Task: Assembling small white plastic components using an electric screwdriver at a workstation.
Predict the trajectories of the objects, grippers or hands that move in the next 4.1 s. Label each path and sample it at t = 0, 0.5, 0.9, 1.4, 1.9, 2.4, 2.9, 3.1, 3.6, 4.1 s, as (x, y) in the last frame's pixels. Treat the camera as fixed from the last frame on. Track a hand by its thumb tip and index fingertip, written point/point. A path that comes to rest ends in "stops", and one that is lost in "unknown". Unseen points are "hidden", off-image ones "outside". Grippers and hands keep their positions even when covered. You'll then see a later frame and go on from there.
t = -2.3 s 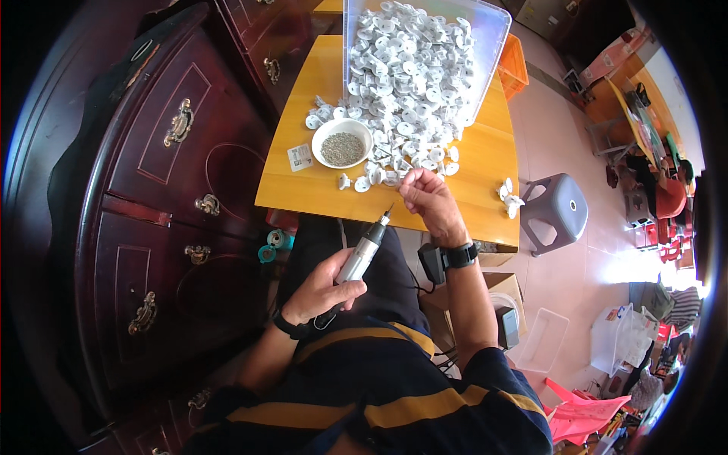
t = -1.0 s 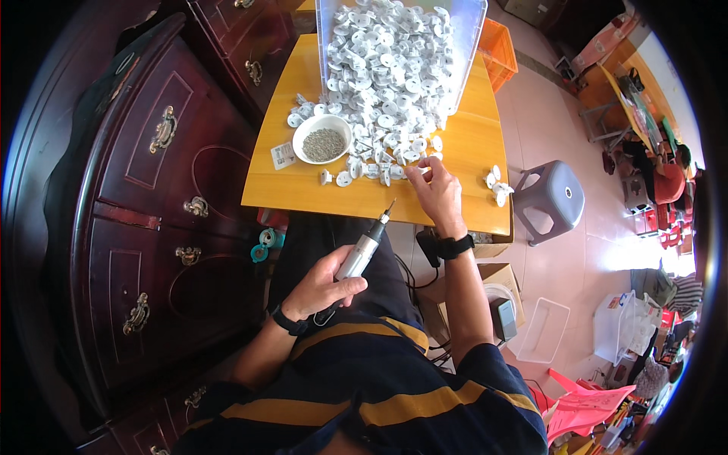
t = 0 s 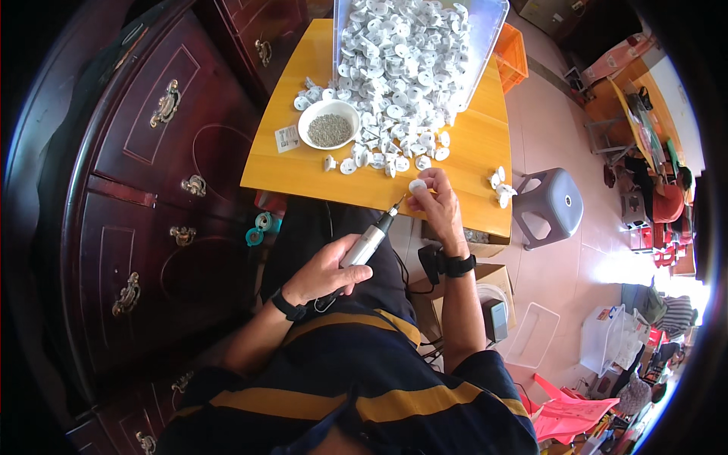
silver electric screwdriver: (364, 247) (368, 246) (370, 244) (370, 243) (370, 243) (370, 243) (367, 244) (366, 243) (345, 243) (325, 243)
small white plastic component: (417, 187) (415, 190) (414, 193) (414, 194) (414, 195) (413, 198) (455, 192) (487, 187) stops
left hand: (373, 271)/(374, 250) (378, 267)/(378, 252) (381, 265)/(380, 248) (381, 263)/(382, 246) (378, 261)/(380, 247) (376, 258)/(379, 252) (375, 261)/(377, 248) (373, 262)/(375, 247) (350, 263)/(354, 246) (332, 265)/(336, 244)
right hand: (418, 186)/(416, 175) (414, 191)/(410, 183) (412, 194)/(409, 184) (410, 196)/(409, 186) (409, 197)/(409, 189) (408, 202)/(408, 193) (445, 190)/(445, 181) (484, 189)/(487, 178) (365, 136)/(363, 130) (332, 133)/(334, 127)

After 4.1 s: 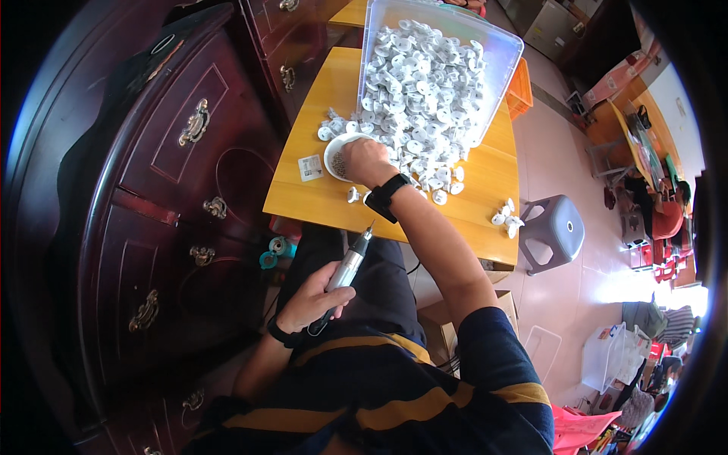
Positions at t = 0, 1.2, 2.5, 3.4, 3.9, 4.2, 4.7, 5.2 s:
silver electric screwdriver: (346, 271) (365, 268) (370, 277) (375, 275) (375, 275) (376, 275) (386, 273) (389, 269)
small white plastic component: (439, 197) (439, 197) (439, 197) (439, 197) (442, 200) (443, 211) (432, 223) (429, 223)
left hand: (353, 291)/(356, 271) (372, 290)/(372, 273) (380, 302)/(379, 274) (384, 300)/(383, 272) (384, 299)/(382, 273) (386, 299)/(385, 273) (395, 295)/(394, 272) (399, 289)/(398, 269)
right hand: (351, 164)/(353, 158) (392, 166)/(396, 166) (413, 219)/(412, 215) (434, 213)/(443, 196) (434, 207)/(444, 194) (441, 210)/(443, 202) (428, 223)/(426, 213) (425, 225)/(424, 216)

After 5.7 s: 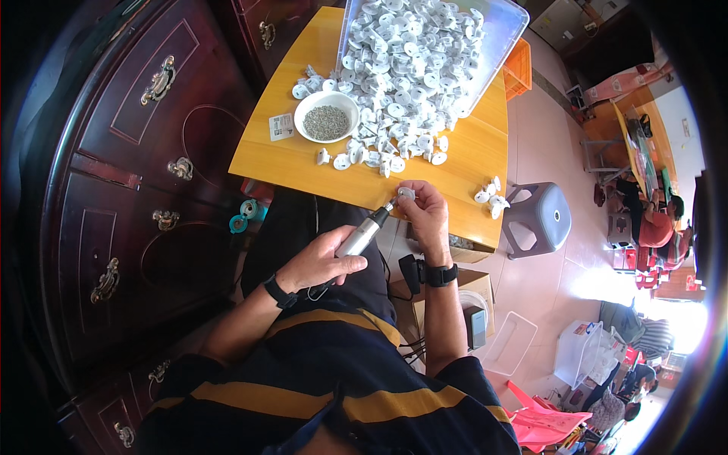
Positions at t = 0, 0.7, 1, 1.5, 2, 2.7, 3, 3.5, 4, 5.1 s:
silver electric screwdriver: (357, 239) (357, 239) (357, 239) (343, 234) (317, 232) (306, 228) (307, 227) (320, 249) (324, 254) (335, 259)
small white plastic component: (406, 195) (405, 195) (404, 197) (413, 189) (416, 185) (416, 178) stops
left hand: (368, 261)/(368, 240) (367, 261)/(368, 241) (368, 260)/(368, 241) (350, 251)/(353, 237) (320, 241)/(331, 233) (312, 235)/(320, 228) (311, 234)/(321, 227) (325, 272)/(332, 254) (331, 283)/(336, 251) (338, 288)/(348, 257)
right hand: (401, 197)/(400, 187) (400, 196)/(400, 188) (399, 198)/(399, 189) (409, 190)/(408, 181) (415, 180)/(413, 177) (416, 184)/(416, 171) (420, 183)/(423, 174) (372, 189)/(363, 183) (383, 192)/(380, 189) (396, 203)/(394, 189)

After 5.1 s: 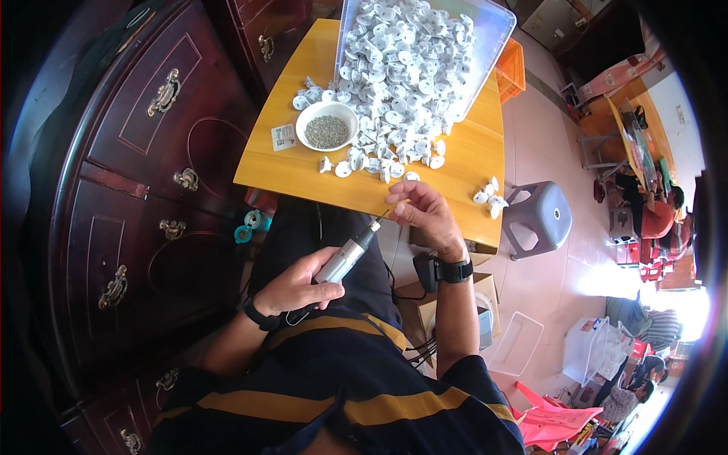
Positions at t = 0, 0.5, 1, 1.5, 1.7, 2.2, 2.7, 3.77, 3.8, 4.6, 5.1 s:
silver electric screwdriver: (340, 263) (337, 256) (352, 252) (361, 245) (361, 245) (360, 245) (361, 245) (345, 250) (344, 250) (325, 246) (309, 243)
small white plastic component: (412, 177) (410, 181) (411, 191) (406, 195) (404, 196) (404, 196) (403, 200) hidden hidden hidden hidden
left hand: (344, 291)/(352, 261) (345, 283)/(348, 253) (361, 276)/(361, 250) (371, 263)/(371, 247) (370, 263)/(371, 246) (370, 263)/(370, 245) (368, 257)/(369, 251) (351, 267)/(355, 257) (351, 268)/(355, 257) (331, 264)/(334, 256) (316, 263)/(320, 249)
right hand: (397, 207)/(395, 194) (401, 189)/(412, 173) (411, 193)/(408, 182) (402, 198)/(401, 188) (402, 199)/(401, 189) (401, 199)/(400, 190) (399, 203)/(399, 192) (448, 193)/(445, 181) (442, 197)/(439, 184) (304, 141)/(303, 131) (338, 129)/(340, 129)

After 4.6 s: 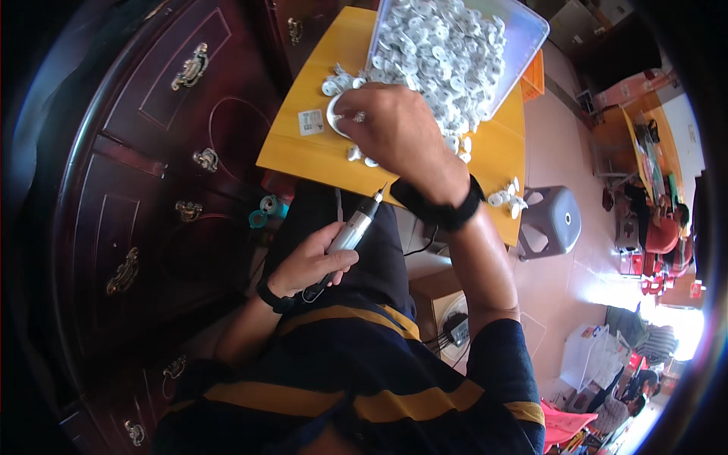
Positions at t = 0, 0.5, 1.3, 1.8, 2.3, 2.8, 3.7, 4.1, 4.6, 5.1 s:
silver electric screwdriver: (349, 234) (332, 231) (353, 234) (362, 244) (365, 243) (369, 244) (373, 243) (379, 242) (382, 237) (382, 236)
small white plastic component: (464, 158) (464, 158) (464, 158) (464, 158) (464, 158) (464, 158) (457, 176) (438, 187) (428, 189) (428, 190)
left hand: (355, 253)/(357, 245) (339, 252)/(342, 237) (358, 257)/(360, 240) (369, 267)/(371, 244) (371, 267)/(374, 242) (375, 265)/(377, 248) (380, 266)/(383, 243) (388, 265)/(389, 242) (392, 257)/(390, 238) (389, 255)/(391, 235)
right hand: (340, 126)/(339, 115) (363, 117)/(364, 117) (404, 155)/(404, 151) (410, 188)/(408, 181) (413, 190)/(413, 183) (428, 189)/(423, 175) (449, 176)/(451, 169) (431, 188)/(433, 176) (423, 191)/(425, 181) (422, 191)/(424, 183)

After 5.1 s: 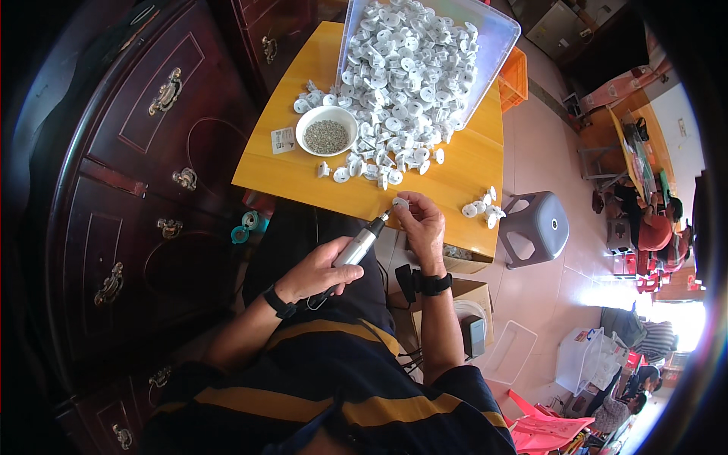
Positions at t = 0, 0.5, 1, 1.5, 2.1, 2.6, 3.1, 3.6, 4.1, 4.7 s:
silver electric screwdriver: (355, 251) (353, 252) (353, 251) (355, 250) (346, 253) (329, 256) (308, 256) (308, 251) (310, 251) (337, 262)
small white plastic component: (400, 205) (400, 206) (399, 208) (400, 208) (465, 220) (484, 224) stops
left hand: (361, 270)/(365, 251) (359, 264)/(362, 258) (357, 260)/(359, 261) (358, 256)/(365, 257) (347, 268)/(351, 263) (332, 269)/(337, 264) (313, 274)/(317, 264) (310, 270)/(320, 253) (314, 271)/(323, 254) (342, 285)/(348, 262)
right hand: (397, 206)/(399, 198) (396, 210)/(399, 201) (397, 212)/(398, 201) (397, 210)/(399, 202) (463, 221)/(465, 213) (427, 169)/(425, 161) (338, 136)/(341, 132) (336, 134)/(336, 130) (349, 130)/(350, 131) (391, 207)/(388, 207)

